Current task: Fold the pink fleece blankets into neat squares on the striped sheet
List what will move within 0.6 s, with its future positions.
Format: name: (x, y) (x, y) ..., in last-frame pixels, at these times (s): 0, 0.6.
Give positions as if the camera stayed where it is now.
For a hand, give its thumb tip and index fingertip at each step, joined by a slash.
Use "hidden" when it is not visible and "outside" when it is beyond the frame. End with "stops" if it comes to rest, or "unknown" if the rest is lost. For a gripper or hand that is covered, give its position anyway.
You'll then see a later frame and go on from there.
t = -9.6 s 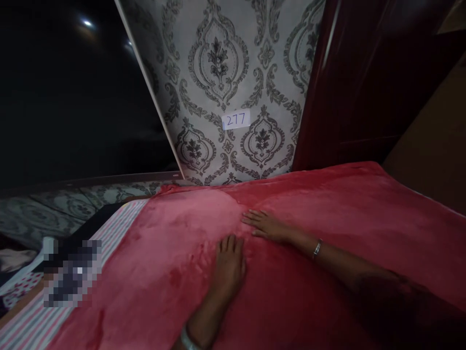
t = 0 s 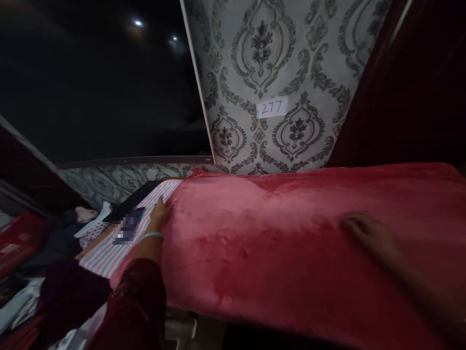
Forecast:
pink fleece blanket: (299, 248) (282, 247)
left hand: (172, 205)/(161, 198) (177, 207)/(176, 202)

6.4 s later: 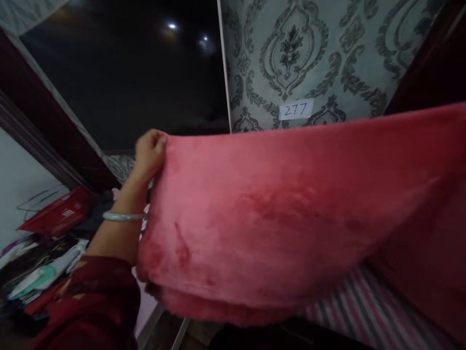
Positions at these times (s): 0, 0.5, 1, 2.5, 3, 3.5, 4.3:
pink fleece blanket: (306, 209) (304, 233) (290, 226) (306, 218) (301, 212) (307, 211) (342, 198)
left hand: (164, 140)/(167, 138) (202, 179)/(202, 180) (198, 191)/(196, 193) unknown

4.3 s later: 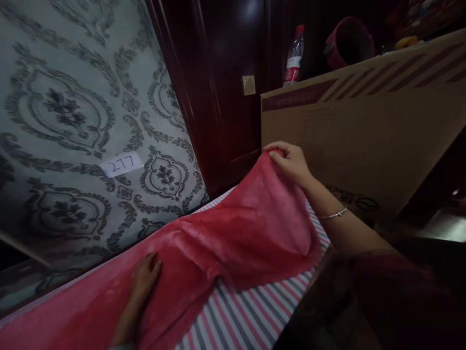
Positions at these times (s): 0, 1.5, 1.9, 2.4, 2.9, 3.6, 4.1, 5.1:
pink fleece blanket: (189, 258) (154, 295) (155, 294) (156, 292) (157, 295) (155, 296) (128, 332) outside
left hand: (163, 255)/(162, 250) (193, 291)/(194, 285) (186, 296)/(188, 292) (169, 299)/(167, 295) (170, 305)/(171, 302) (165, 299)/(161, 292) outside (219, 279)/(220, 274)
right hand: (271, 152)/(263, 150) (265, 228)/(253, 212) (271, 224)/(263, 223) (266, 230)/(261, 232) (269, 231)/(262, 231) (271, 237)/(267, 237) (258, 252)/(249, 250) (253, 312)/(236, 293)

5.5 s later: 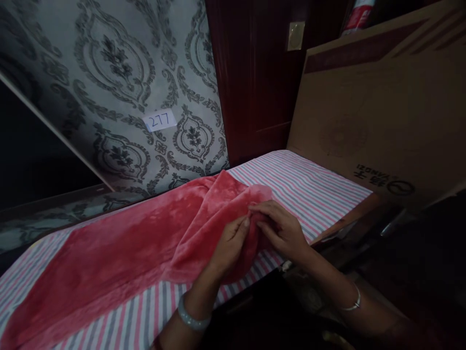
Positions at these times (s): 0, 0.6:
pink fleece blanket: (164, 238) (157, 247)
left hand: (251, 218)/(261, 221) (258, 246)/(261, 234)
right hand: (259, 220)/(247, 209) (261, 234)/(249, 215)

